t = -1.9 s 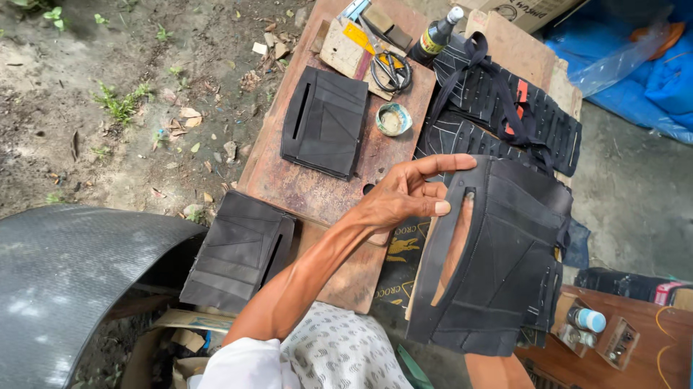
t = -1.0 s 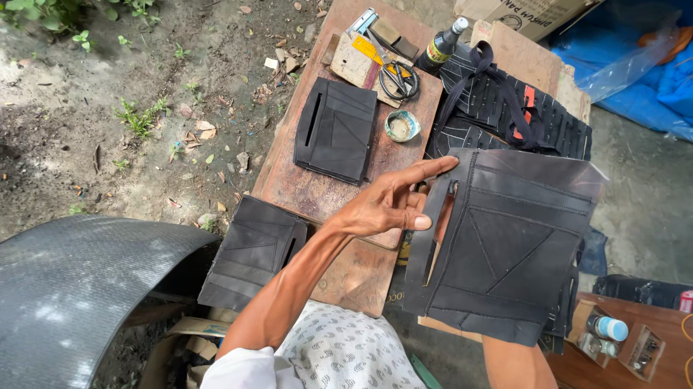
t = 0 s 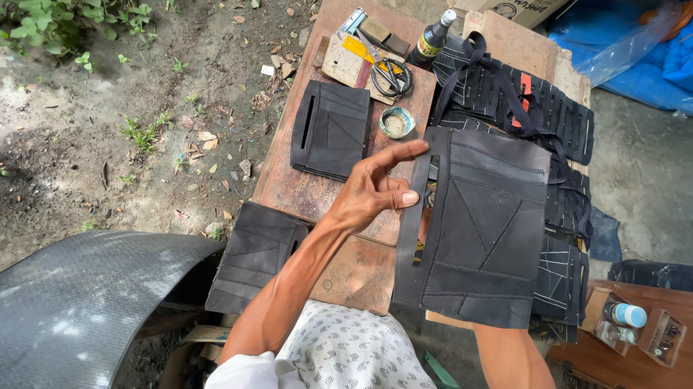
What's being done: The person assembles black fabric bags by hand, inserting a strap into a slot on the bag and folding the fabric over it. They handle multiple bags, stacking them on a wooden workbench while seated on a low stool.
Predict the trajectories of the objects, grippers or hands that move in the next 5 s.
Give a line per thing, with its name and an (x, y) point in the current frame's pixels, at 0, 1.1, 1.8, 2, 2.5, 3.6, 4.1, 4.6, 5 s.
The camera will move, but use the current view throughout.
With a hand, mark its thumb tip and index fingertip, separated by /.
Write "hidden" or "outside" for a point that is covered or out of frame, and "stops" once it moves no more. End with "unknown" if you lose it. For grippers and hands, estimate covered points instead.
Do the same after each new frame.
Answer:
black stitched bag panel with handle slot: (476, 227) (492, 228) (485, 224) (479, 219) (472, 219) (509, 226) (502, 247) (469, 279) (467, 282)
left hand: (417, 202)/(422, 145) (418, 237)/(432, 160) (420, 244)/(433, 166) (424, 236)/(431, 160) (424, 245)/(436, 156) (424, 222)/(404, 182) (414, 206)/(423, 201) (429, 208)/(439, 202) (455, 222)/(461, 222)

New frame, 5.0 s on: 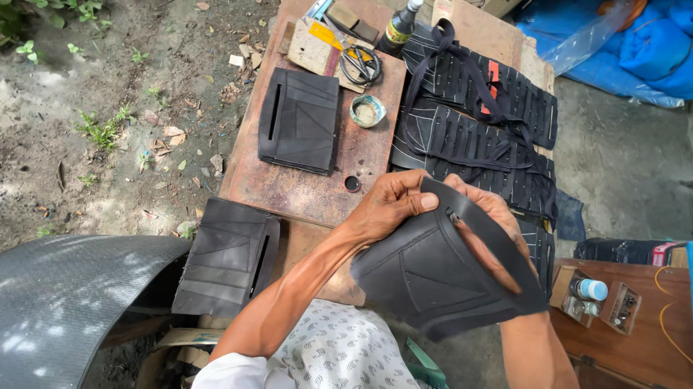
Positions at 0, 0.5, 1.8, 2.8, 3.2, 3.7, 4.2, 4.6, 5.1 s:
black stitched bag panel with handle slot: (449, 263) (476, 268) (558, 275) (525, 257) stops
black stitched bag panel with handle slot: (299, 120) (299, 120) (299, 120) (299, 120) (299, 120) (299, 120) (299, 120) (299, 120) (304, 95)
left hand: (434, 202)/(441, 201) (485, 199)/(483, 203) (576, 279)/(586, 278) (531, 294)/(542, 290) (395, 228)/(404, 205) (322, 209)/(315, 191) (275, 145)/(245, 133) (288, 144)/(267, 132) (285, 135)/(270, 134)
right hand: (457, 211)/(443, 202) (508, 213)/(495, 211) (552, 340)/(552, 342) (515, 327)/(512, 323) (493, 267)/(495, 261) (367, 155)/(368, 150) (360, 177)/(358, 174) stops

